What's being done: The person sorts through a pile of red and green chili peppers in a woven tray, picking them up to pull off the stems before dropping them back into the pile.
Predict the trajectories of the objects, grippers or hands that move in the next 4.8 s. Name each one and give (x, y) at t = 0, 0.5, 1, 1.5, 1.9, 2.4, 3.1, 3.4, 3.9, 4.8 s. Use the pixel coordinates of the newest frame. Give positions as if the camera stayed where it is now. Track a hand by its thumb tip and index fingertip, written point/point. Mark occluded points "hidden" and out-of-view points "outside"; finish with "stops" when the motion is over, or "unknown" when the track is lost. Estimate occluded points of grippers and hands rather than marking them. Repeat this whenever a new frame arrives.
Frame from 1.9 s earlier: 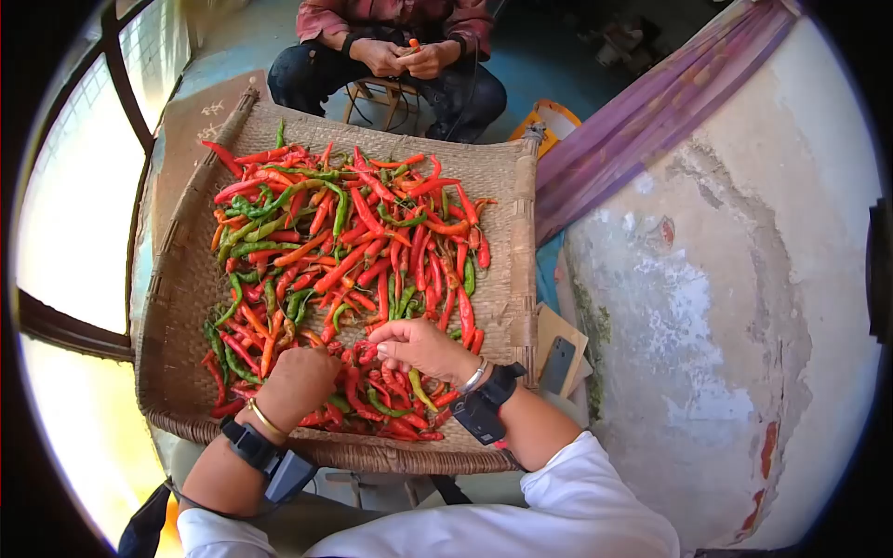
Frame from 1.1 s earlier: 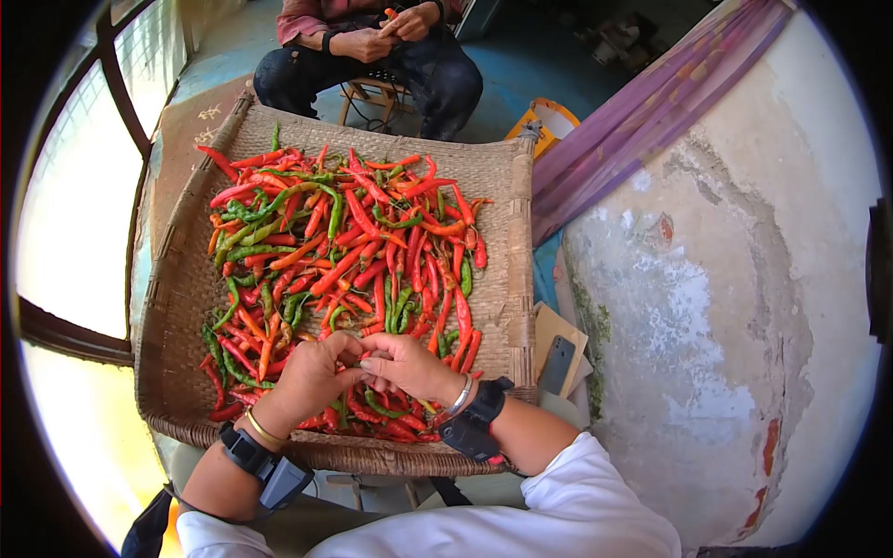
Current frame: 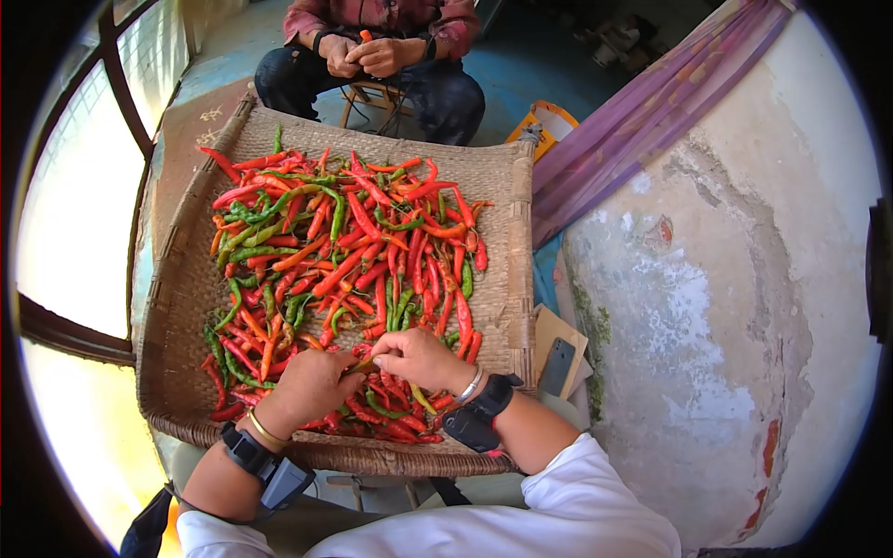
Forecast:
olive green chili pepper: (363, 367) (445, 244) (442, 261) stops
plump pinkish-red chili pepper: hidden hidden hidden hidden hidden (353, 368) (375, 343) (365, 333) (368, 353) (423, 282)
left hand: (364, 381)/(352, 374) (353, 375)/(347, 367) (337, 392)/(338, 373) (348, 391)/(342, 372) (350, 388)/(342, 370) (368, 378)/(362, 366) (363, 376)/(359, 372) (344, 344)/(345, 343) (361, 364)/(359, 348) (348, 396)/(346, 382)
right hand: (375, 361)/(374, 358) (418, 291)/(416, 275) (368, 393)/(360, 374) (370, 394)/(361, 379) (363, 388)/(355, 375) (361, 363)/(357, 361) (403, 312)/(398, 313) (392, 323)/(393, 314) (373, 372)/(379, 368) (384, 333)/(373, 331)

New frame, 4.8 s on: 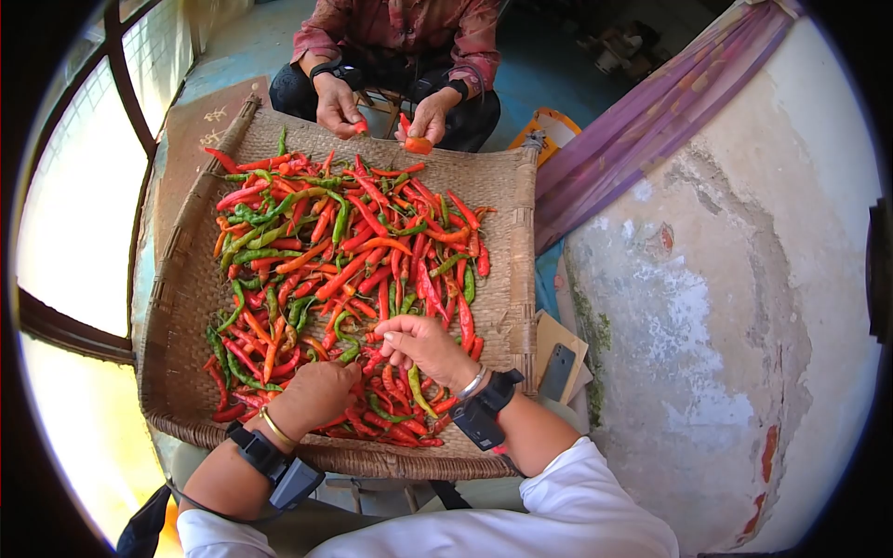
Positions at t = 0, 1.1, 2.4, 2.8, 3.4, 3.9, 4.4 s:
short green chili pepper: hidden hidden hidden hidden (350, 355) (355, 371) (383, 359)
left hand: (351, 398)/(348, 384) (359, 407)/(351, 386) (360, 377)/(356, 360) (322, 367)/(323, 357) (327, 360)/(323, 353) (358, 349)/(352, 350) (366, 354)/(363, 360)
right hand: (388, 336)/(376, 334) (376, 409)/(371, 392) (480, 262)/(467, 251) (380, 372)/(376, 353) (376, 368)/(371, 352) (360, 384)/(353, 350) (365, 368)/(369, 352)

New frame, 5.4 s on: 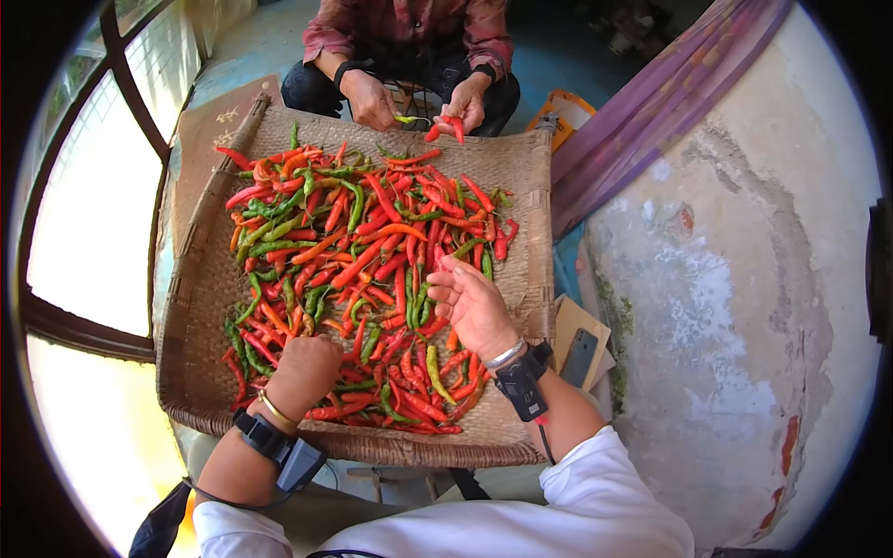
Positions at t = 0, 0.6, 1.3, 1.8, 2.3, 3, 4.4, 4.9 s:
red-orange chili pepper: hidden hidden (365, 361) (455, 210) (470, 189) stops
left hand: (330, 367)/(327, 364) (328, 365)/(322, 360) (364, 372)/(369, 354) (336, 353)/(332, 337) (308, 342)/(307, 341) (320, 344)/(320, 339) (374, 363)/(379, 335) (351, 379)/(356, 359)
right hand: (460, 269)/(445, 258) (396, 331)/(384, 325) (379, 371)/(375, 361) (462, 260)/(444, 258) (409, 314)/(397, 313) (398, 329)/(387, 328) (407, 314)/(401, 316) (422, 297)/(409, 293)

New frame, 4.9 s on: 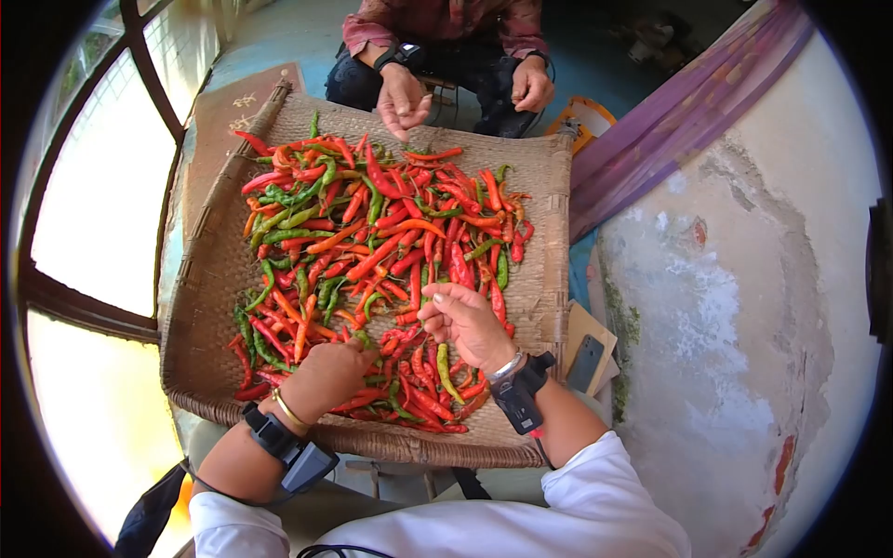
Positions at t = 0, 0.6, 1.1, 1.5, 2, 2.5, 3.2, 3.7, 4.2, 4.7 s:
long red chili pepper: hidden (373, 259) (389, 273) (388, 272) (395, 269) (380, 275) (412, 283) (438, 288) hidden hidden
left hand: (361, 373)/(367, 353) (358, 314)/(363, 283) (384, 325)/(388, 314) (373, 324)/(386, 282) (363, 324)/(383, 306) (364, 321)/(374, 310) (404, 345)/(404, 326) (380, 329)/(376, 317) (363, 333)/(360, 317) (349, 332)/(354, 325)
right hand: (440, 294)/(426, 290) (430, 309)/(416, 308) (408, 334)/(406, 306) (405, 336)/(400, 314) (404, 337)/(399, 316) (401, 338)/(397, 318) (398, 345)/(391, 320) (482, 270)/(462, 278) (459, 278)/(444, 273) (432, 305)/(417, 303)

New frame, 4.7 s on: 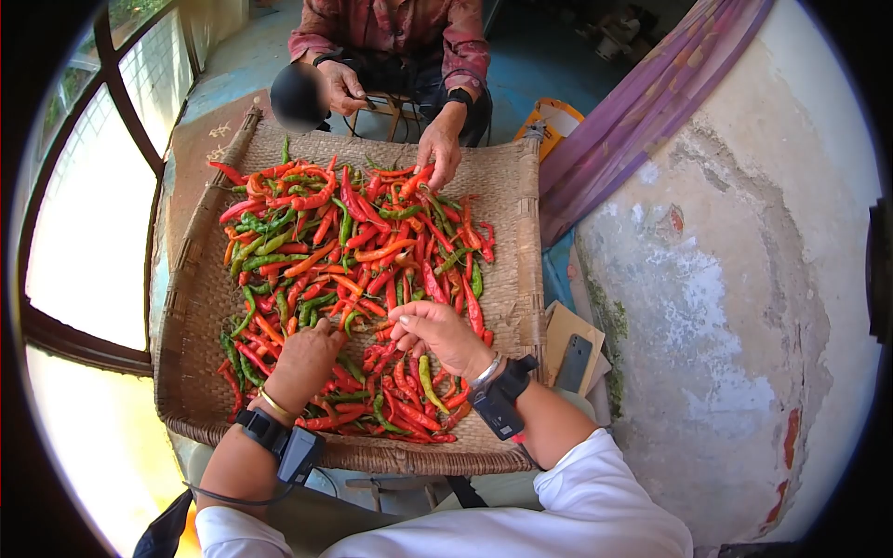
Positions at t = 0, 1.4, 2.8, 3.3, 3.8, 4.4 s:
slender orange chili pepper: hidden hidden hidden hidden (368, 370) (365, 339)
left hand: (330, 350)/(334, 343) (344, 366)/(342, 360) (339, 330)/(337, 326) (323, 360)/(331, 346) (336, 368)/(343, 359) (328, 348)/(321, 342)
right hand: (404, 318)/(391, 317) (385, 346)/(376, 340) (469, 259)/(453, 253) (383, 386)/(375, 370) (369, 386)/(368, 368) (390, 334)/(381, 337)

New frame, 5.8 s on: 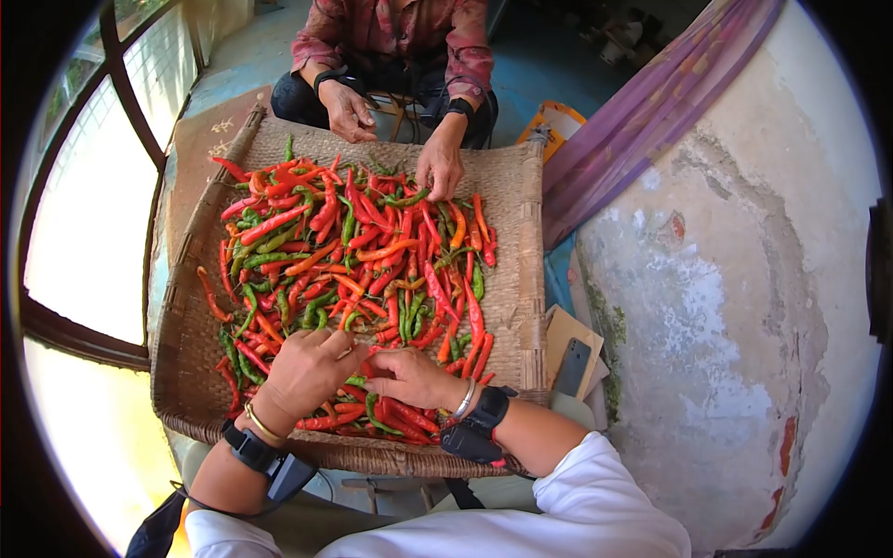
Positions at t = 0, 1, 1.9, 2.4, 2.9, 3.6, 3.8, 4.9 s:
curved red chili pepper: (367, 367) (463, 236) stops
left hand: (345, 367)/(359, 351) (325, 332)/(318, 318) (351, 342)/(346, 328) (289, 306)/(287, 289) (358, 330)/(342, 326) (370, 345)/(360, 327) (375, 347)/(366, 334) (332, 311)/(346, 312)
right hand: (366, 387)/(371, 374) (475, 260)/(460, 255) (393, 352)/(392, 323) (392, 360)/(386, 322) (396, 355)/(397, 339) (376, 362)/(369, 347) (380, 341)/(370, 340) (354, 383)/(355, 388)

